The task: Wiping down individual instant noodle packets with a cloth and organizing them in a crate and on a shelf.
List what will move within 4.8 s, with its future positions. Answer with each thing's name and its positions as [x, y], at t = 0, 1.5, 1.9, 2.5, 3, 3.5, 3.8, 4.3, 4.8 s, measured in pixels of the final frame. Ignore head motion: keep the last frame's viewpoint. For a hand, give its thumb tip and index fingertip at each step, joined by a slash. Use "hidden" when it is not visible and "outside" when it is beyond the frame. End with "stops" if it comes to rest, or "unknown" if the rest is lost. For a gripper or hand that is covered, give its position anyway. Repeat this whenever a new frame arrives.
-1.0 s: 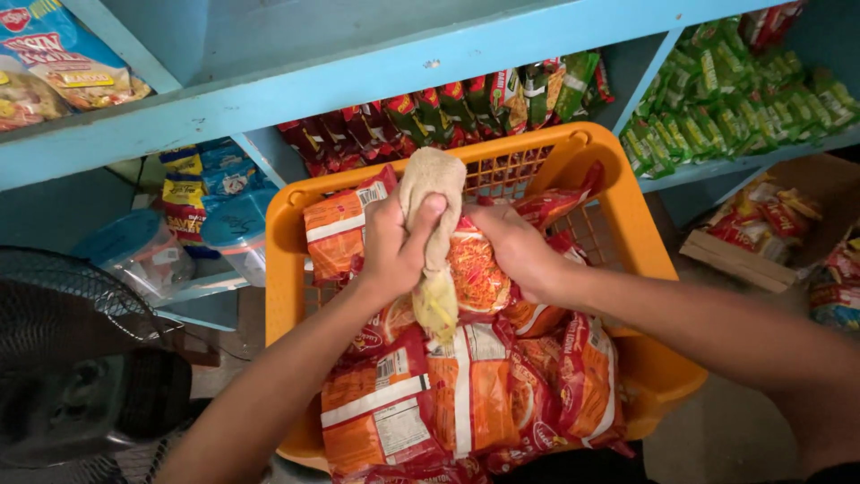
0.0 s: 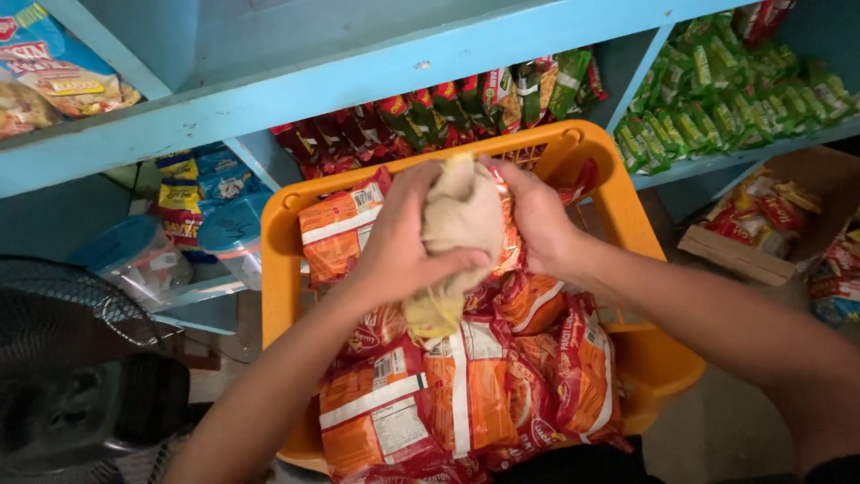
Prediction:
beige and yellow cloth: [457, 235] [400, 195] [430, 227] [465, 226] [459, 213] [411, 197] [400, 197] [321, 187] [435, 235]
red pancit canton noodle packet: [503, 229] [453, 210] [471, 217] [484, 193] [468, 212] [447, 238] [445, 232] [466, 219] [461, 228]
left hand: [492, 257]/[453, 163] [403, 214]/[391, 170] [418, 223]/[422, 201] [485, 211]/[445, 149] [477, 243]/[431, 146] [424, 221]/[395, 190] [404, 207]/[379, 189] [358, 212]/[326, 164] [446, 246]/[421, 217]
right hand: [483, 163]/[469, 184] [450, 239]/[452, 209] [453, 234]/[445, 223] [478, 207]/[455, 213] [462, 200]/[440, 214] [467, 180]/[458, 243] [467, 185]/[463, 221] [463, 186]/[467, 189] [438, 243]/[442, 254]

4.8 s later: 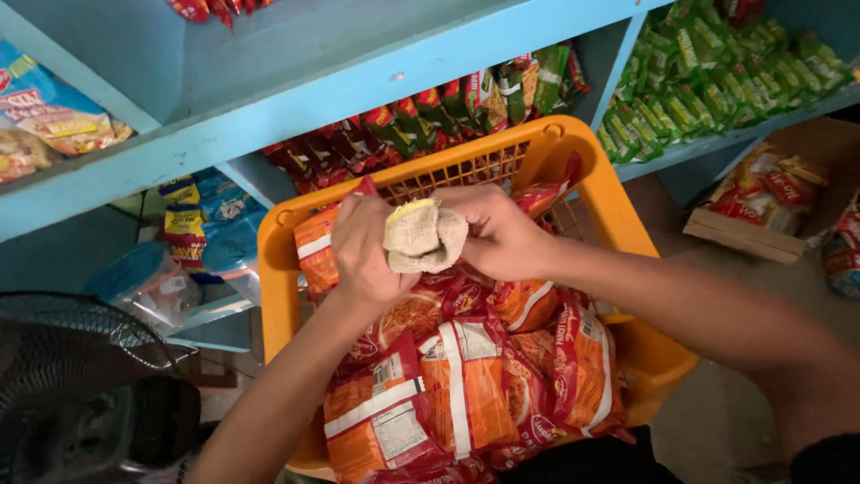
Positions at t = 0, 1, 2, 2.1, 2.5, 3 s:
beige and yellow cloth: [423, 235] [410, 215] [423, 217] [421, 216] [405, 208] [389, 207]
red pancit canton noodle packet: [447, 227] [437, 247] [469, 226] [467, 228] [447, 234] [452, 232]
left hand: [434, 245]/[410, 219] [427, 235]/[406, 209] [429, 256]/[426, 204] [426, 255]/[424, 208] [413, 247]/[405, 214] [433, 258]/[380, 202]
right hand: [426, 242]/[430, 253] [426, 225]/[444, 242] [421, 243]/[430, 231] [419, 251]/[423, 231] [416, 236]/[425, 242] [458, 186]/[454, 188]

